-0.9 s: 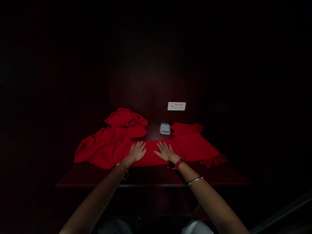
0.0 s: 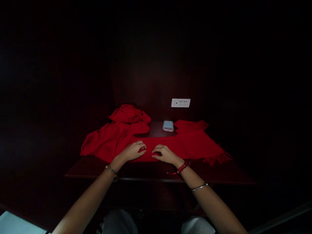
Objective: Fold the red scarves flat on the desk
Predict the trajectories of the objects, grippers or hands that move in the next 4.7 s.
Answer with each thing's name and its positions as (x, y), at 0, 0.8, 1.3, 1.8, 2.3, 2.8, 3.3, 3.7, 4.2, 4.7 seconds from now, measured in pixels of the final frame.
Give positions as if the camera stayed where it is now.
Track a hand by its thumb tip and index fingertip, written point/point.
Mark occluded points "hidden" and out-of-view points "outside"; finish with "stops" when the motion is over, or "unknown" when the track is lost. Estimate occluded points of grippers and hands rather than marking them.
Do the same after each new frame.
long red fringed scarf: (151, 150) (148, 148) (147, 149) (146, 150) (149, 151) (150, 150) (151, 150) (149, 150) (140, 149) (140, 147)
left hand: (145, 149)/(146, 148) (137, 158)/(141, 156) (133, 156)/(137, 156) (133, 164)/(137, 164) (146, 149)/(146, 144) (146, 150)/(147, 144) (146, 149)/(145, 142) (144, 144)/(143, 141) (135, 137)/(133, 138) (131, 126)/(128, 127)
right hand: (152, 156)/(151, 154) (150, 155)/(151, 157) (151, 155)/(151, 157) (153, 163)/(151, 164) (154, 156)/(152, 148) (154, 157)/(154, 147) (154, 148)/(156, 142) (156, 156)/(156, 148) (149, 149)/(151, 142) (151, 149)/(154, 141)

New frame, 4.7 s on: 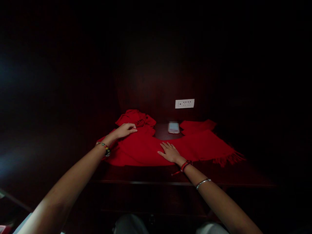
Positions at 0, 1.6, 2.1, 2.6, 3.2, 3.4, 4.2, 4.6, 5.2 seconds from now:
long red fringed scarf: (147, 151) (148, 155) (147, 152) (148, 154) (155, 153) (155, 154) (149, 154) (148, 153) (149, 155)
left hand: (137, 130)/(134, 132) (127, 157)/(130, 158) (121, 134)/(121, 135) (126, 138)/(127, 136) (150, 156)/(150, 146) (151, 157)/(151, 148) (124, 163)/(136, 161) (123, 154)/(129, 155) (132, 166)/(134, 167)
right hand: (158, 152)/(161, 144) (160, 151)/(162, 144) (160, 151)/(162, 145) (160, 151)/(163, 144) (160, 151)/(164, 144) (162, 150)/(164, 143) (161, 163)/(161, 165) (163, 159)/(161, 160) unknown

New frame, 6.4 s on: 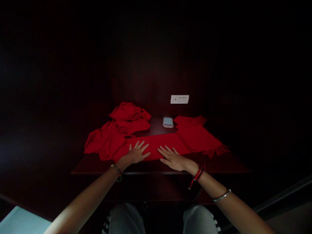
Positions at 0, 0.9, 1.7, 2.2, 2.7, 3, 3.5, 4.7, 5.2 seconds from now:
long red fringed scarf: (153, 147) (144, 149) (146, 149) (148, 148) (151, 148) (150, 149) (147, 148) (146, 144) (154, 132)
left hand: (150, 154)/(149, 145) (137, 148)/(137, 142) (137, 148)/(137, 142) (138, 149)/(137, 142) (146, 157)/(146, 147) (144, 146)/(147, 140) (144, 138)/(144, 138) (143, 137)/(144, 135) (156, 116)/(157, 113)
right hand: (160, 160)/(157, 150) (143, 149)/(144, 142) unknown

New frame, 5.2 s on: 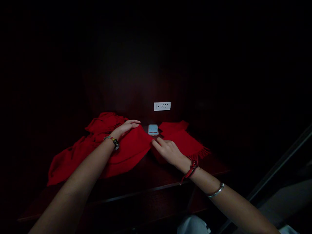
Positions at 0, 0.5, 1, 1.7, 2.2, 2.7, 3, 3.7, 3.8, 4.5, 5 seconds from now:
long red fringed scarf: (138, 144) (175, 138) (159, 149) (146, 153) (139, 153) (144, 154) (146, 148) (157, 144) (157, 143) (154, 147) (156, 144)
left hand: (139, 126)/(141, 123) (176, 118)/(177, 115) (181, 131)/(182, 128) (137, 157)/(132, 142) (107, 138)/(111, 136) (126, 157)/(134, 146) (132, 142)/(141, 137) (156, 139)/(159, 140) (156, 140)/(159, 140) (161, 152)/(160, 147) (164, 139)/(166, 139)
right hand: (158, 146)/(153, 143) (202, 136)/(198, 134) (205, 146)/(201, 145) (173, 154)/(169, 147) (176, 152)/(173, 151) unknown

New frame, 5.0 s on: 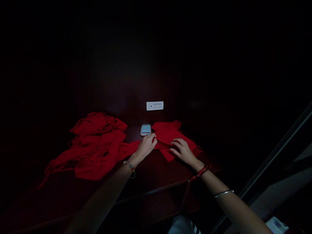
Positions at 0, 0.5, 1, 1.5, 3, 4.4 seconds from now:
long red fringed scarf: (148, 146) (147, 147) (144, 151) (138, 158) (120, 170) (121, 167)
left hand: (155, 140)/(157, 140) (149, 157)/(153, 156) (131, 159)/(135, 159) (119, 170)/(120, 162) (101, 161)/(105, 158) (112, 150)/(120, 140)
right hand: (172, 148)/(170, 143) (182, 155)/(177, 153) (181, 156)/(178, 156) (182, 157)/(177, 155) (141, 154)/(140, 156) (135, 149)/(131, 148)

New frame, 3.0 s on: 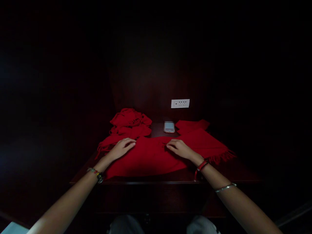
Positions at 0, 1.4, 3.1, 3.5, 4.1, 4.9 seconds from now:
left hand: (135, 147)/(137, 145) (141, 140)/(148, 132) (123, 149)/(120, 148) (126, 145)/(123, 146) (118, 139)/(118, 140) (133, 146)/(133, 144)
right hand: (167, 146)/(165, 148) (161, 141)/(158, 140) (166, 151)/(164, 150) (163, 153)/(161, 150) (164, 152)/(162, 150) (164, 148)/(163, 147)

